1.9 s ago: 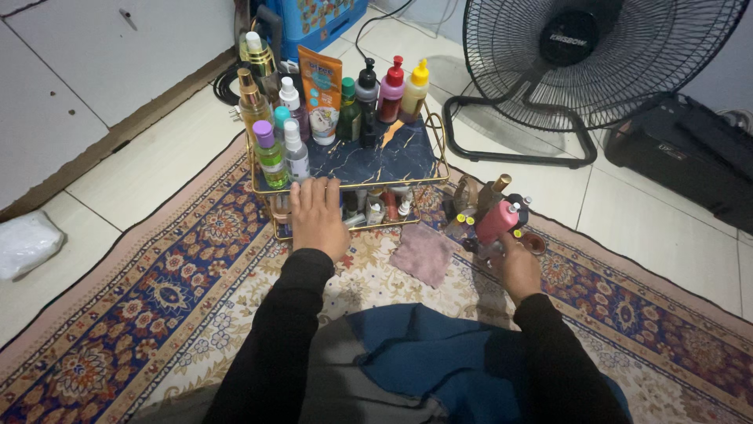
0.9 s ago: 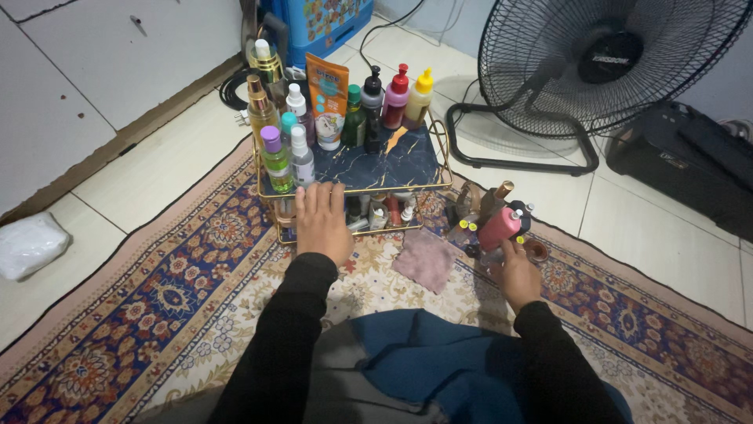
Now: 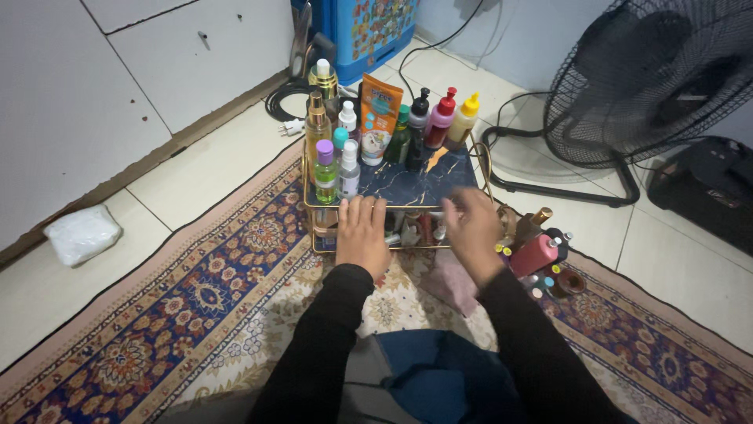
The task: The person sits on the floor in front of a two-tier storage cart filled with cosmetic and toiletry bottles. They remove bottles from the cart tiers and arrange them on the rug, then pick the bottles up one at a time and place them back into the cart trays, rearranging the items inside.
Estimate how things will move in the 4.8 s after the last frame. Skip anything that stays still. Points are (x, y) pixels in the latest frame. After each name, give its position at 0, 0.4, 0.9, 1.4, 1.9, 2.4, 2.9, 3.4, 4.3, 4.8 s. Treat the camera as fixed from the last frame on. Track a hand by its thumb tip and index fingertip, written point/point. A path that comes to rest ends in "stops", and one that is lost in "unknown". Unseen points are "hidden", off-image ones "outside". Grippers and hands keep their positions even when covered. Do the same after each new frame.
small black rectangular bottle: (415, 152) (417, 152) (429, 152) (462, 164) (600, 233) (582, 304) (576, 303) hidden hidden hidden
right hand: (446, 203)/(454, 196) (403, 163)/(431, 128) (423, 162)/(438, 147) (453, 167)/(465, 157) (591, 234)/(610, 230) (575, 307)/(595, 303) (578, 300)/(601, 297) (575, 246)/(600, 233) (450, 137)/(487, 106) (447, 143)/(473, 131)

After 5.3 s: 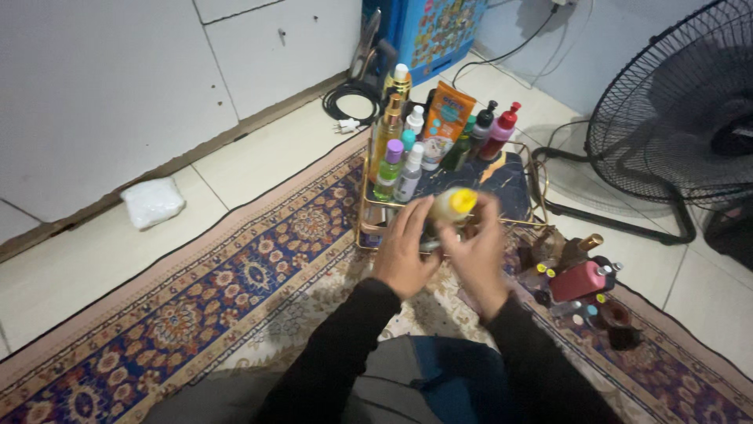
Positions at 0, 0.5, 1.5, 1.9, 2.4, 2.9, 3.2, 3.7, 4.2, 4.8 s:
cream bottle with yellow cap: (454, 206) (329, 255) (316, 253) (317, 255) (317, 255) (317, 255) (310, 257) stops
pink bottle with red pump: (499, 133) (499, 133) (499, 133) (499, 133) (512, 138) (509, 166) (470, 176) (320, 211) (332, 224) (333, 229)
left hand: (434, 251)/(427, 197) (342, 267)/(331, 245) (315, 248)/(309, 233) (376, 264)/(379, 243) (375, 264)/(380, 246) (357, 266)/(362, 251) (302, 263)/(304, 253) (269, 252)/(271, 245) (287, 244)/(293, 243) (292, 245)/(298, 240)
right hand: (442, 222)/(466, 199) (362, 287)/(368, 266) (461, 230)/(458, 229) (500, 152)/(529, 130) (500, 150)/(519, 138) (494, 172)/(515, 159) (456, 186)/(484, 167) (313, 228)/(322, 200) (333, 237)/(333, 215) (348, 231)/(342, 206)

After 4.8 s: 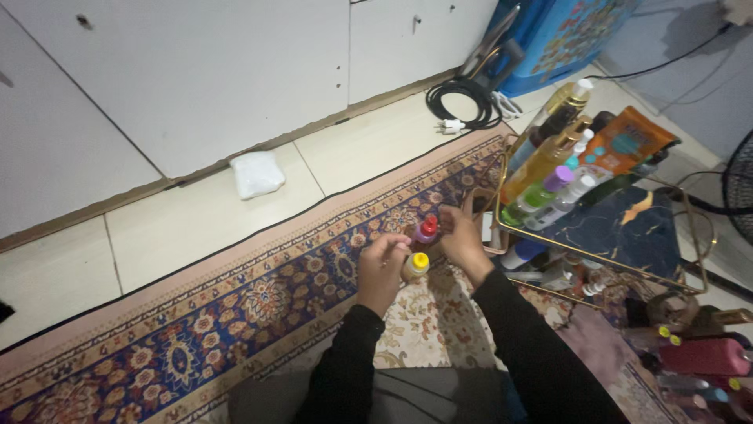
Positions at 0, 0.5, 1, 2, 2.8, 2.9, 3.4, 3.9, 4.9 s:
clear spray bottle with white cap: (562, 201) (562, 201) (566, 197) (407, 232) (387, 241) (388, 243) (394, 245) stops
green bottle with purple cap: (537, 196) (537, 196) (537, 196) (537, 196) (537, 196) (537, 196) (537, 196) (544, 195) (387, 236)
left hand: (402, 245)/(407, 241) (403, 241)/(409, 239) (398, 241)/(405, 239) (400, 258)/(395, 230) (390, 254)/(377, 230) (390, 253)/(379, 230) (404, 246)/(394, 224) (402, 241)/(401, 227) (393, 244)/(385, 223)
right hand: (441, 234)/(439, 207) (553, 225)/(587, 208) (544, 213)/(567, 191) (397, 245)/(405, 226) (392, 242)/(388, 228) (390, 245)/(391, 234) (437, 207)/(441, 197) (528, 188)/(571, 175) (395, 248)/(413, 210)

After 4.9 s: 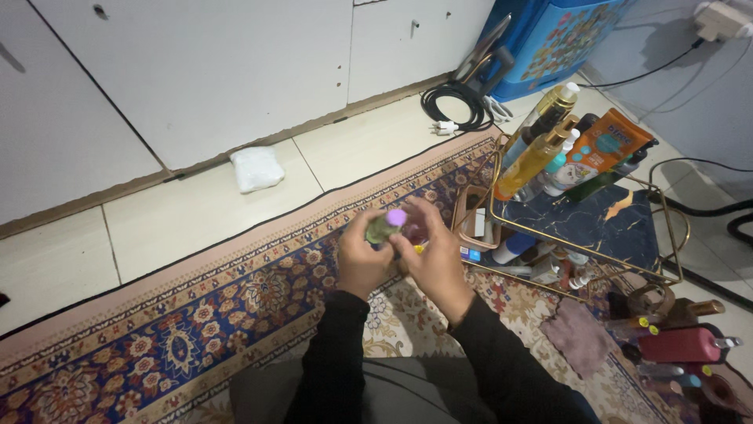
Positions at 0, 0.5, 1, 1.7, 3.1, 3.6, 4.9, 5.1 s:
green bottle with purple cap: (385, 227) (353, 244) stops
slim amber spray bottle with gold cap: (532, 160) (532, 160) (532, 160) (535, 162) (326, 222) (331, 234) (331, 226) (331, 226)
left hand: (390, 236)/(383, 215) (355, 247)/(351, 238) (380, 231)/(380, 207) (414, 233)/(413, 221) (347, 222)/(332, 206) (345, 237)/(332, 223) (330, 229)/(321, 207) (337, 226)/(340, 210)
right hand: (393, 238)/(410, 202) (433, 253)/(442, 234) (515, 213)/(527, 203) (532, 157)/(561, 147) (488, 212)/(492, 208) (520, 220)/(521, 219) (522, 186)/(545, 182) (532, 186)/(544, 181)

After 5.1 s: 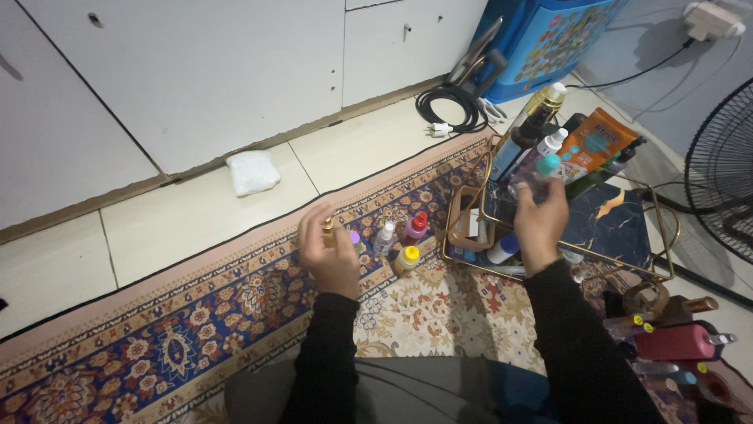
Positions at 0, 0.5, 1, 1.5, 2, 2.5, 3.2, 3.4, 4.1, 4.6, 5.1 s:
clear bottle with teal cap: (541, 175) (425, 265) (374, 280) (369, 274) stops
light blue bottle with black cap: (513, 147) (513, 147) (513, 147) (513, 147) (510, 148) (508, 158) (412, 197) (375, 195) (367, 218) stops
left hand: (331, 227)/(334, 212) (329, 228)/(333, 215) (324, 228)/(330, 215) (331, 218)/(335, 212) (354, 223)/(359, 214) (353, 222)/(358, 214) (343, 223)/(349, 216) (330, 218)/(334, 213) (333, 217)/(336, 213) (357, 220)/(361, 214) (359, 222)/(362, 213)
right hand: (523, 186)/(536, 180) (413, 269)/(413, 257) (371, 287)/(377, 274) (401, 279)/(403, 256) (509, 146)/(543, 133) (504, 154)/(528, 150) (407, 198)/(420, 180) (375, 198)/(384, 182) (364, 231)/(369, 214) (516, 140)/(529, 136) (545, 153)/(565, 147)

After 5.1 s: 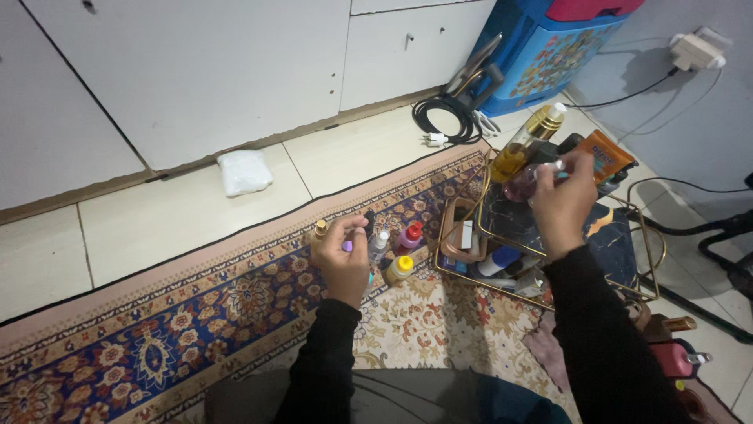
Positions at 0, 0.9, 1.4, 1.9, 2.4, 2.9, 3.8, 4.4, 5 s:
purple spray bottle with white nozzle: (531, 179) (407, 203) (383, 224) stops
large yellow bottle with gold collar and white top: (526, 143) (526, 143) (526, 143) (526, 143) (524, 140) (524, 139) (378, 200) stops
left hand: (359, 228)/(362, 219) (352, 226)/(354, 217) (353, 227)/(357, 218) (359, 228)/(361, 221) (361, 228)/(365, 227) (360, 222)/(356, 211) (351, 220)/(352, 213) (360, 222)/(364, 215) (376, 228)/(379, 222)
right hand: (544, 168)/(563, 164) (415, 198)/(420, 188) (386, 223)/(390, 218) (408, 199)/(407, 190) (521, 130)/(566, 116) (520, 128)/(554, 119) (377, 205)/(387, 184) (389, 199)/(405, 173) (543, 165)/(577, 142)

